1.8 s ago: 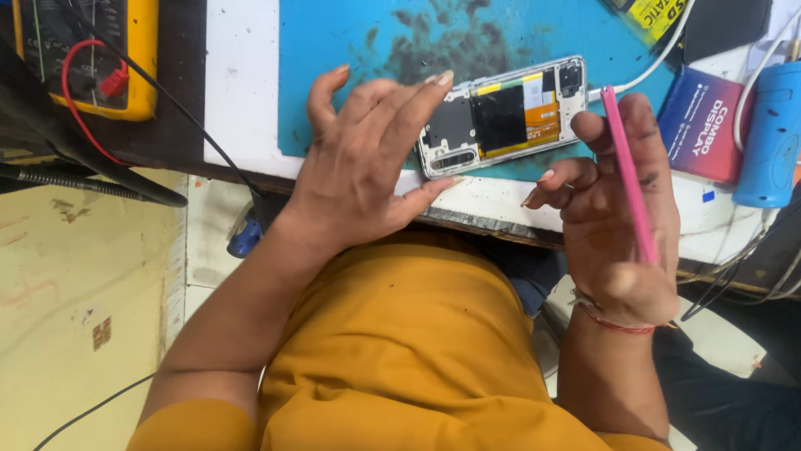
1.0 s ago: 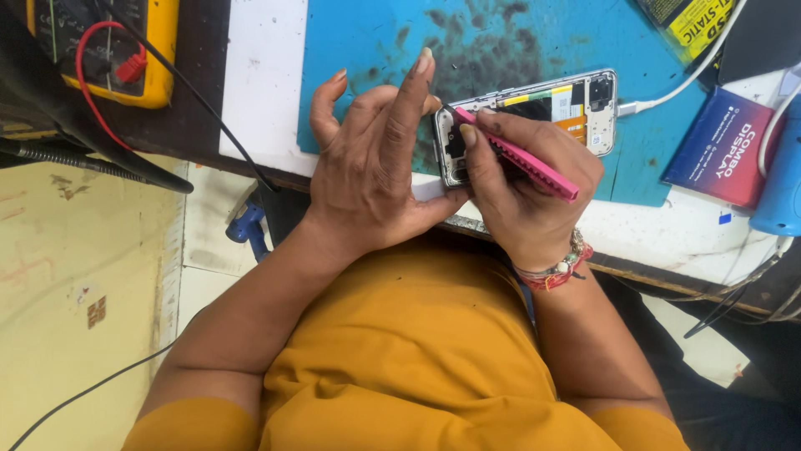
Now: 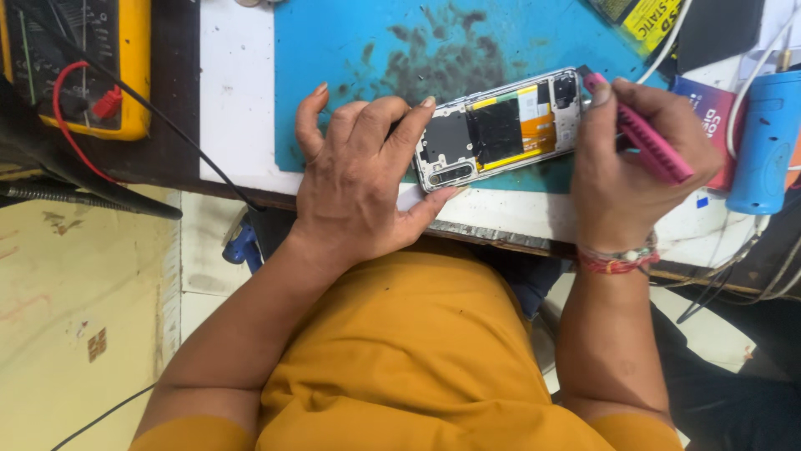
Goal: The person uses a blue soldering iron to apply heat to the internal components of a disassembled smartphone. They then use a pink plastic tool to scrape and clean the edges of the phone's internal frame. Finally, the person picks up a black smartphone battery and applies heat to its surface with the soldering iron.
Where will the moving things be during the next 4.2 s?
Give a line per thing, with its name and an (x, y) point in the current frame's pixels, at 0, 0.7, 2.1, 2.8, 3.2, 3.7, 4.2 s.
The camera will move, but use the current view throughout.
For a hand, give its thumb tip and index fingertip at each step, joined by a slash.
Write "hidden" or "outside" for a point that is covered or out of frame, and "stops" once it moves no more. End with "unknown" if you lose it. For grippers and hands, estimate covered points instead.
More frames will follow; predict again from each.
pink utility knife: (637, 125) (453, 183) (510, 162) (547, 157) (521, 166) (528, 166) (529, 167)
left hand: (453, 199)/(426, 104) (446, 183)/(398, 80) (456, 194)/(410, 88) (458, 197)/(432, 106) stops
right hand: (590, 90)/(596, 86) (445, 144)/(456, 139) (497, 119)/(508, 135) (516, 118)/(523, 137) (513, 123)/(521, 144) (513, 123)/(519, 142) (507, 123)/(511, 144)

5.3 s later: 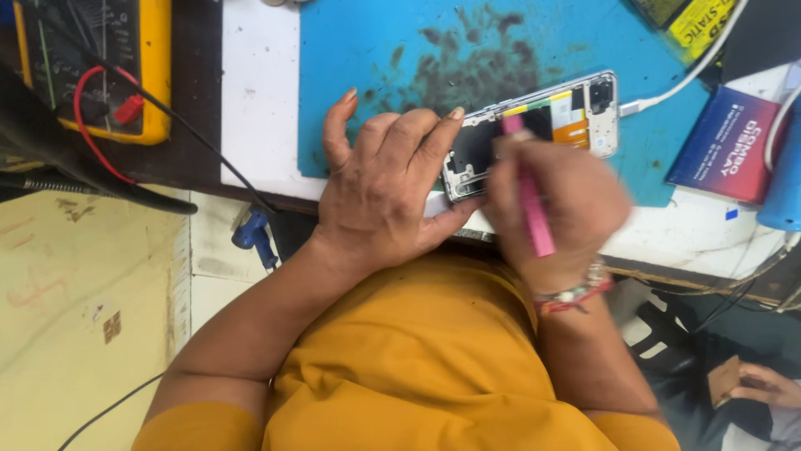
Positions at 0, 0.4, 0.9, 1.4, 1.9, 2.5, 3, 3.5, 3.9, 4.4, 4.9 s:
disassembled smartphone: (531, 130) (531, 132) (534, 136) (529, 141) (533, 144) (532, 136) (537, 136) (535, 144) (572, 24) outside outside
pink utility knife: (528, 185) (532, 206) (552, 215) (592, 204) (702, 210) outside stops
white charging cable: (705, 61) (705, 61) (705, 61) (705, 61) (705, 61) (705, 61) (705, 61) (705, 61) outside outside outside
left hand: (475, 200)/(454, 112) (474, 201)/(452, 108) (480, 202)/(440, 93) (482, 206)/(445, 92) (482, 209)/(452, 99) (473, 201)/(427, 101) (469, 207)/(407, 89) (477, 200)/(460, 117) (415, 85)/outside outside outside
right hand: (496, 149)/(510, 147) (494, 151)/(510, 153) (504, 150)/(518, 158) (561, 131)/(574, 134) (666, 142)/(672, 140) (443, 188)/(518, 90) (404, 241)/(451, 136) (541, 201)/(604, 140) (592, 70)/(617, 46) outside outside

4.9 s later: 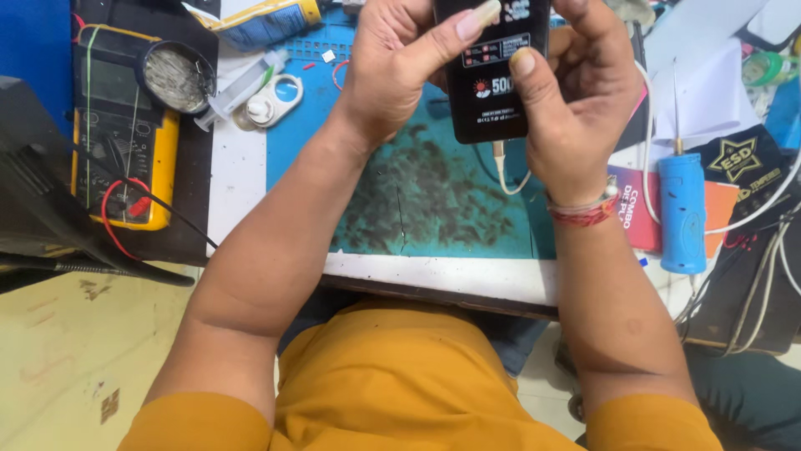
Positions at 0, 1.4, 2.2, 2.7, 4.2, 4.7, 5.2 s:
disassembled smartphone: (492, 53) (489, 70) (512, 63) (519, 59) hidden (715, 88) (715, 88)
black phone back cover: (636, 100) (636, 100) hidden hidden hidden (535, 84) (491, 80)
white charging cable: (647, 125) (642, 130) (643, 152) (645, 160) (749, 193) stops
left hand: (474, 17)/(486, 25) (444, 2)/(455, 12) (491, 37)/(507, 39) (515, 85)/(526, 71) unknown
right hand: (518, 51)/outside (517, 62)/(512, 64) (541, 43)/(534, 52) (566, 28)/(553, 38) unknown

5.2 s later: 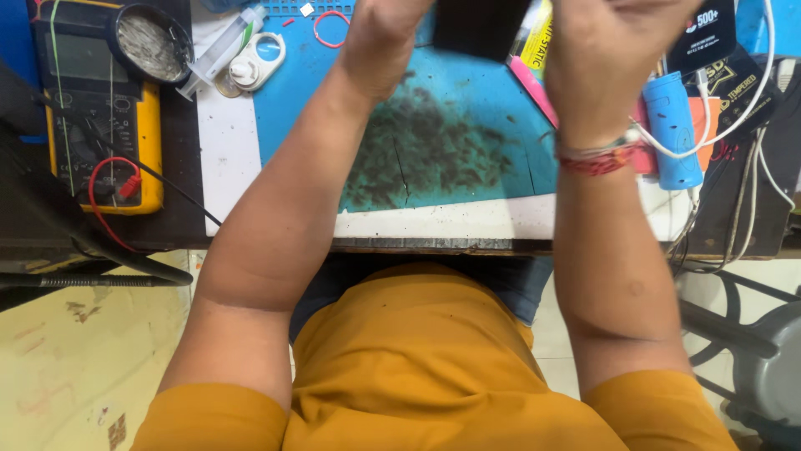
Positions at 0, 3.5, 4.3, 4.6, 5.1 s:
blue soldering iron tool: (672, 130) (466, 157) (472, 185) (481, 244) (471, 264)
black phone back cover: (479, 23) hidden (410, 38) (388, 93) (379, 121)
right hand: outside (448, 168)/(483, 141) (456, 196)/(490, 169) (467, 255)/(494, 226) (457, 275)/(482, 249)

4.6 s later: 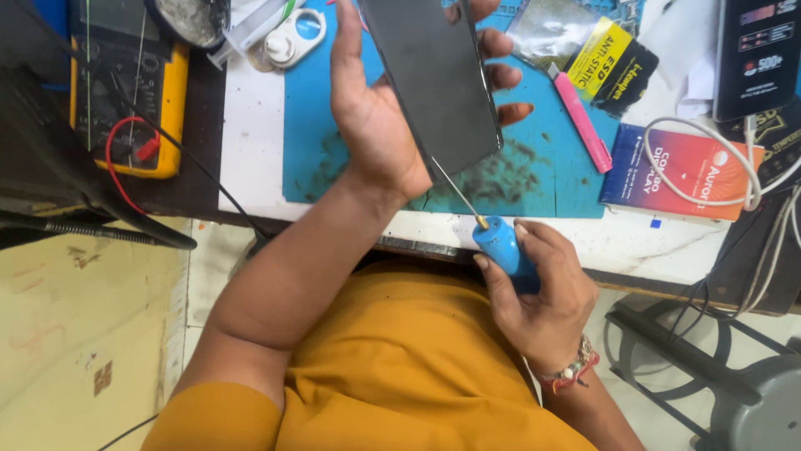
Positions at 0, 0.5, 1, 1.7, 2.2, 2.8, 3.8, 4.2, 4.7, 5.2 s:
blue soldering iron tool: (503, 248) (489, 265) (488, 269) (508, 263) (512, 259) hidden (500, 262) (496, 263) (491, 264) (483, 260)
black phone back cover: (433, 73) (416, 101) (411, 98) (406, 94) (403, 92) (405, 89) stops
left hand: (332, 13)/(474, 18) (336, 54)/(462, 47) (327, 53)/(453, 40) unknown
right hand: (486, 256)/(520, 231) (471, 274)/(502, 251) (471, 275)/(502, 253) (490, 267)/(522, 248) (495, 263)/(528, 246) unknown

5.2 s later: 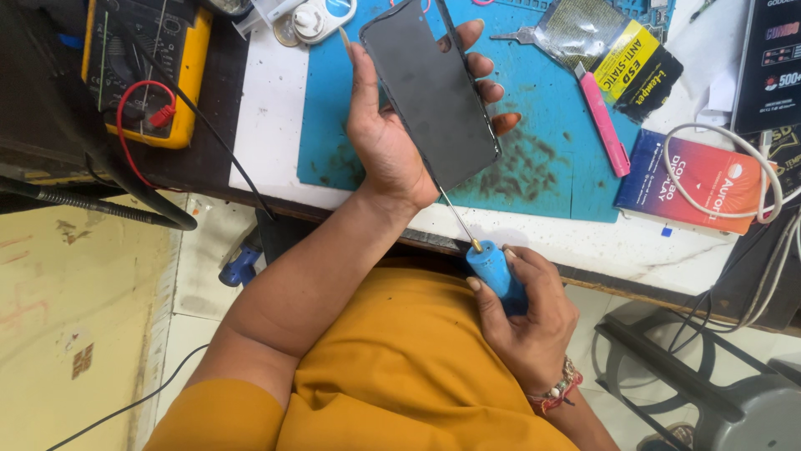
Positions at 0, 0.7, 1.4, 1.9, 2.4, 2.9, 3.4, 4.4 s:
blue soldering iron tool: (493, 271) (504, 208) (514, 177) (512, 174) (516, 173) (530, 173) (519, 130) (511, 133)
black phone back cover: (431, 91) (453, 39) (466, 15) (458, 4) outside outside outside outside
left hand: (346, 53)/(470, 36) outside outside outside outside outside outside outside
right hand: (477, 278)/(509, 258) (483, 216)/(523, 190) (493, 185)/(533, 161) (494, 183)/(531, 157) (497, 181)/(534, 155) (510, 176)/(556, 152) (496, 140)/(541, 112) (490, 143)/(533, 115)

